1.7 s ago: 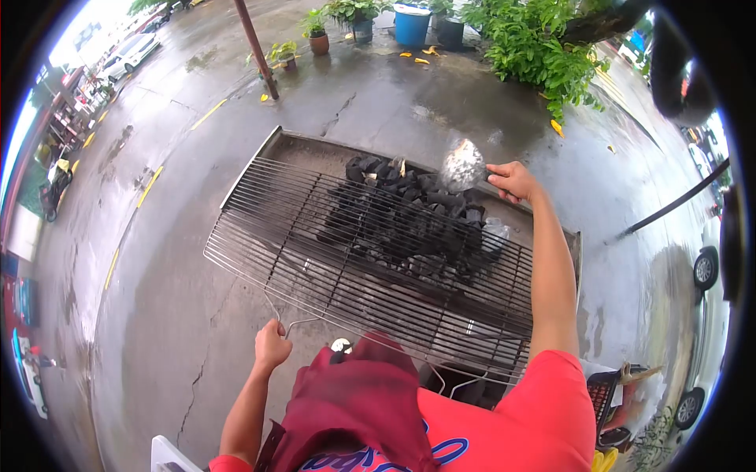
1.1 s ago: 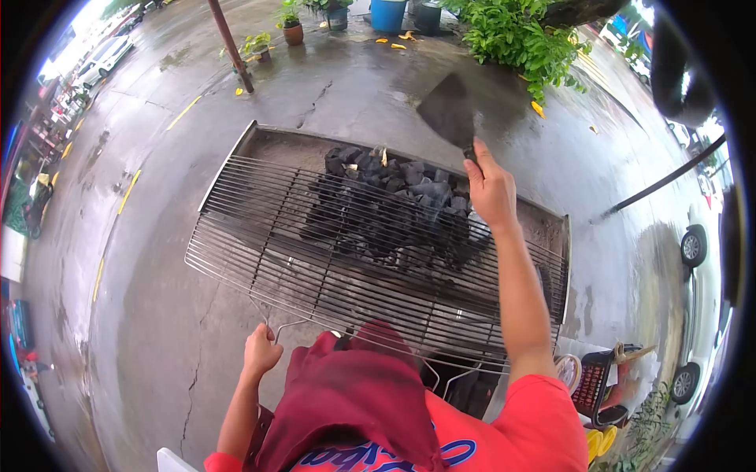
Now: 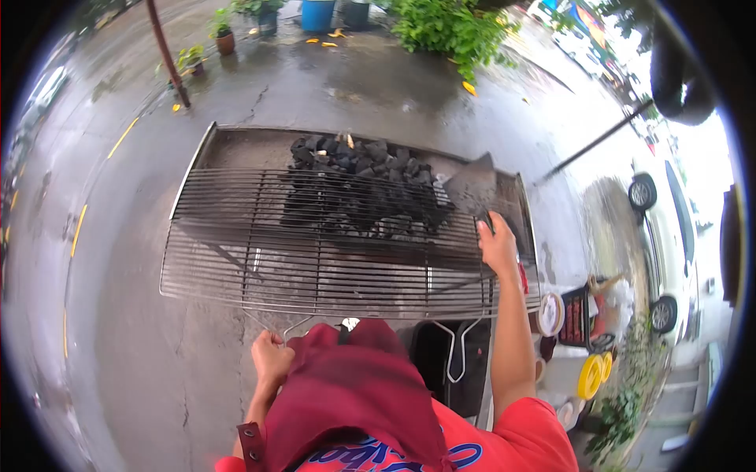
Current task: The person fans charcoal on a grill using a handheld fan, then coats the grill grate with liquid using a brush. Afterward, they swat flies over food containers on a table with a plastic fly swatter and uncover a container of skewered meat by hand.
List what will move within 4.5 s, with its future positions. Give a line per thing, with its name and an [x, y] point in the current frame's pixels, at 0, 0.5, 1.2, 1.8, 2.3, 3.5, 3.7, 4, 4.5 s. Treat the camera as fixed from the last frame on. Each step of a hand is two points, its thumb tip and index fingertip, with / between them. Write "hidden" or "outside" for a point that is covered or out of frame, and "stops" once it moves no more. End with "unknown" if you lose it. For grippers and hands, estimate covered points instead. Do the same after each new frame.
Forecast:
metal scraper with green handle: [475, 191] [493, 254] [414, 135] [403, 102] [405, 136] [384, 117] [407, 117] [411, 129] [415, 114]
wire grill grate with handles: [348, 240] [352, 215] [355, 215] [341, 207] [338, 193] [336, 194] [339, 199] [340, 198] [348, 195]
left hand: [283, 346]/[278, 342] [282, 313]/[275, 310] [285, 316]/[278, 316] [285, 317]/[279, 317] [284, 297]/[280, 294] [285, 291]/[280, 289] [288, 300]/[282, 298] [287, 298]/[282, 297] [287, 278]/[283, 277]
right hand: [481, 225]/[488, 217] [484, 283]/[489, 274] [433, 156]/[435, 146] [413, 135]/[418, 124] [422, 151]/[425, 143] [409, 131]/[408, 123] [434, 136]/[432, 126] [446, 144]/[441, 132] [445, 130]/[440, 121]

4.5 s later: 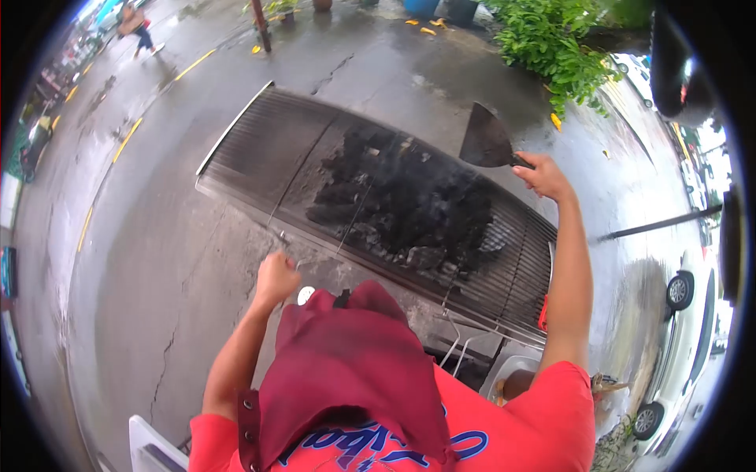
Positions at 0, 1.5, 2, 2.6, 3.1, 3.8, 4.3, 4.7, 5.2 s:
metal scraper with green handle: [488, 142] [522, 238] [452, 204] [484, 210] [466, 193] [512, 232] [476, 217] [455, 198] [393, 183]
wire grill grate with handles: [384, 206] [386, 196] [359, 191] [388, 193] [379, 198] [359, 198] [360, 197] [369, 192] [362, 187]
right hand: [514, 172]/[513, 158] [525, 268]/[530, 258] [458, 244]/[471, 227] [507, 251]/[512, 231] [492, 217]/[489, 201] [525, 243]/[528, 231] [485, 251]/[494, 235] [478, 234]/[486, 216] [418, 219]/[423, 197]

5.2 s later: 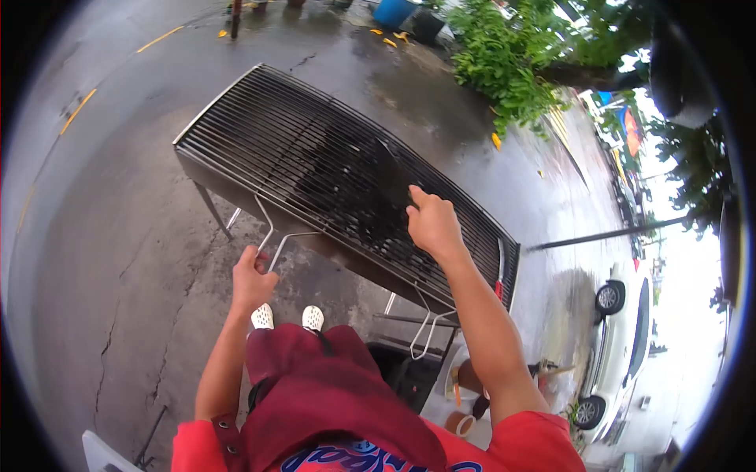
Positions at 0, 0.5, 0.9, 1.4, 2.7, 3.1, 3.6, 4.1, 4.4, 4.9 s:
metal scraper with green handle: [396, 178] [332, 137] [486, 249] [472, 241] [400, 188] [428, 210] [377, 176] [470, 241] [400, 173] [374, 160]
wire grill grate with handles: [357, 179] [352, 181] [346, 178] [347, 178] [344, 175] [336, 174] [339, 175] [343, 176] [351, 181] [346, 177]
right hand: [417, 211]/[420, 193] [347, 178]/[356, 172] [484, 275]/[492, 264] [473, 264]/[479, 253] [417, 226]/[424, 207] [436, 241]/[441, 224] [386, 214]/[395, 198] [477, 268]/[482, 259] [425, 205]/[430, 190] [396, 200]/[401, 185]

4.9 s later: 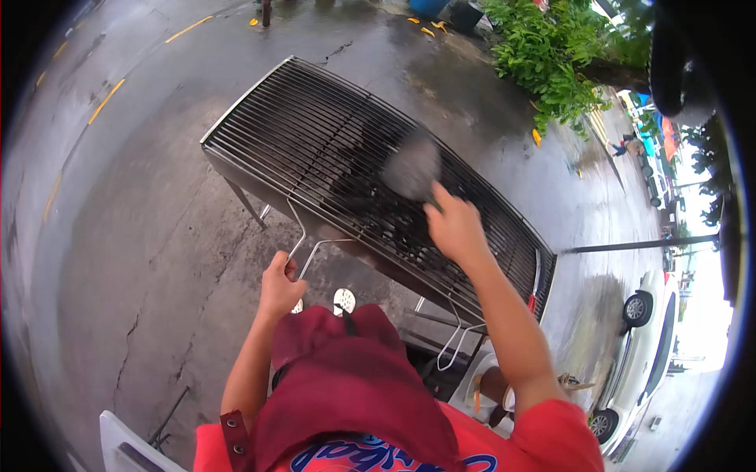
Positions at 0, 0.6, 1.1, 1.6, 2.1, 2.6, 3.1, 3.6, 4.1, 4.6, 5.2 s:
metal scraper with green handle: [415, 169] [423, 185] [489, 250] [434, 209] [439, 174] [526, 249] [492, 212] [428, 162] [456, 170] [530, 248] [483, 194]
wire grill grate with handles: [384, 183] [386, 187] [389, 183] [409, 195] [407, 194] [400, 194] [397, 190] [400, 192] [399, 193] [397, 188] [397, 182]
right hand: [435, 214]/[442, 197] [446, 238]/[455, 216] [485, 284]/[496, 266] [435, 265]/[446, 249] [459, 217]/[464, 207] [529, 276]/[532, 265] [508, 249]/[515, 231] [448, 206]/[455, 190] [479, 198]/[481, 190] [532, 271]/[535, 261] [499, 221]/[505, 209]

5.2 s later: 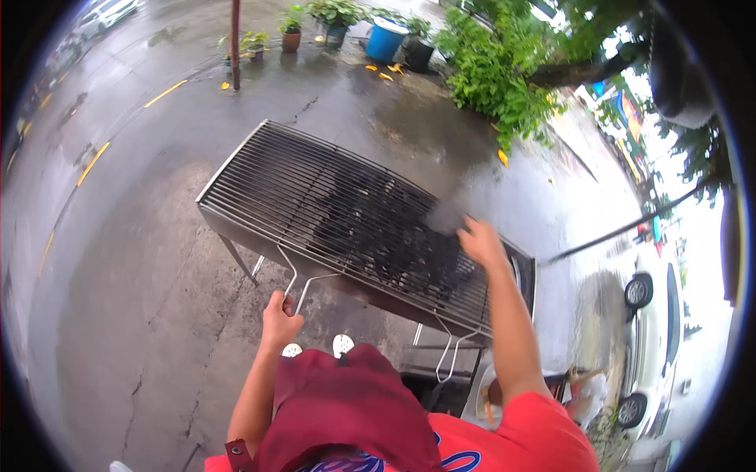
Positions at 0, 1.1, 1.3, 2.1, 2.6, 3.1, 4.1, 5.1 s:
metal scraper with green handle: [448, 216] [426, 198] [350, 157] [498, 301] [502, 305] stops
wire grill grate with handles: [372, 222] [372, 225] [378, 232] [389, 241] [390, 227] stops
orange basting brush: [489, 409] [489, 409] [489, 409] [489, 409] [489, 409] [488, 408] outside [497, 447]
left hand: [297, 317]/[288, 306] [298, 315]/[289, 306] [296, 315]/[289, 306] [296, 314]/[291, 304] [311, 378]/[300, 372] [404, 448]/[398, 445] [498, 440]/[494, 437] [449, 434]/[444, 430]
right hand: [462, 234]/[467, 223] [443, 213]/[446, 207] [366, 187]/[371, 179] [500, 329]/[512, 320] [482, 415]/[480, 424] [492, 419]/[489, 420] outside [500, 455]/[498, 454]

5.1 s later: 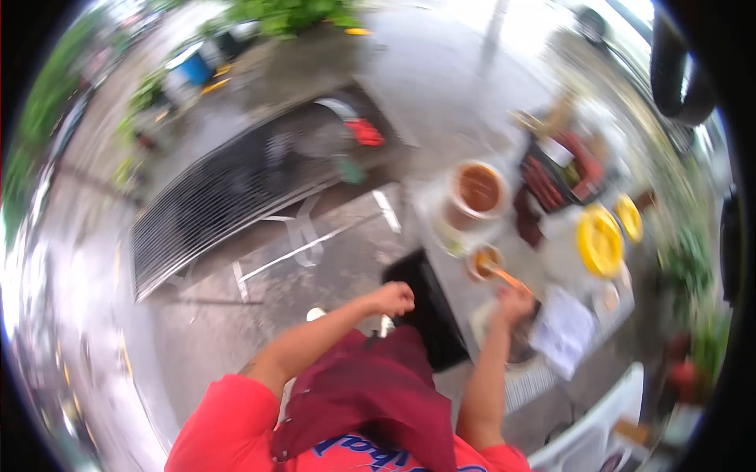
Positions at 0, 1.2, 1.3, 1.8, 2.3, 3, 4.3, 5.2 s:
orange basting brush: [503, 276] [198, 143] [204, 149] [227, 150] [487, 252] [424, 227] [158, 192] [168, 169]
left hand: [409, 303]/[408, 301] [229, 340]/[238, 337] [232, 341]/[241, 337] [263, 347]/[269, 339] [311, 354]/[314, 348] [295, 347]/[297, 344] [230, 334]/[240, 333] [236, 346]/[246, 344]
right hand: [518, 284]/[517, 283] [196, 136]/[201, 132] [202, 139]/[206, 135] [239, 148]/[242, 146] [507, 270]/[505, 268] [455, 243]/[451, 242] [155, 187]/[157, 183] [164, 165]/[166, 160]

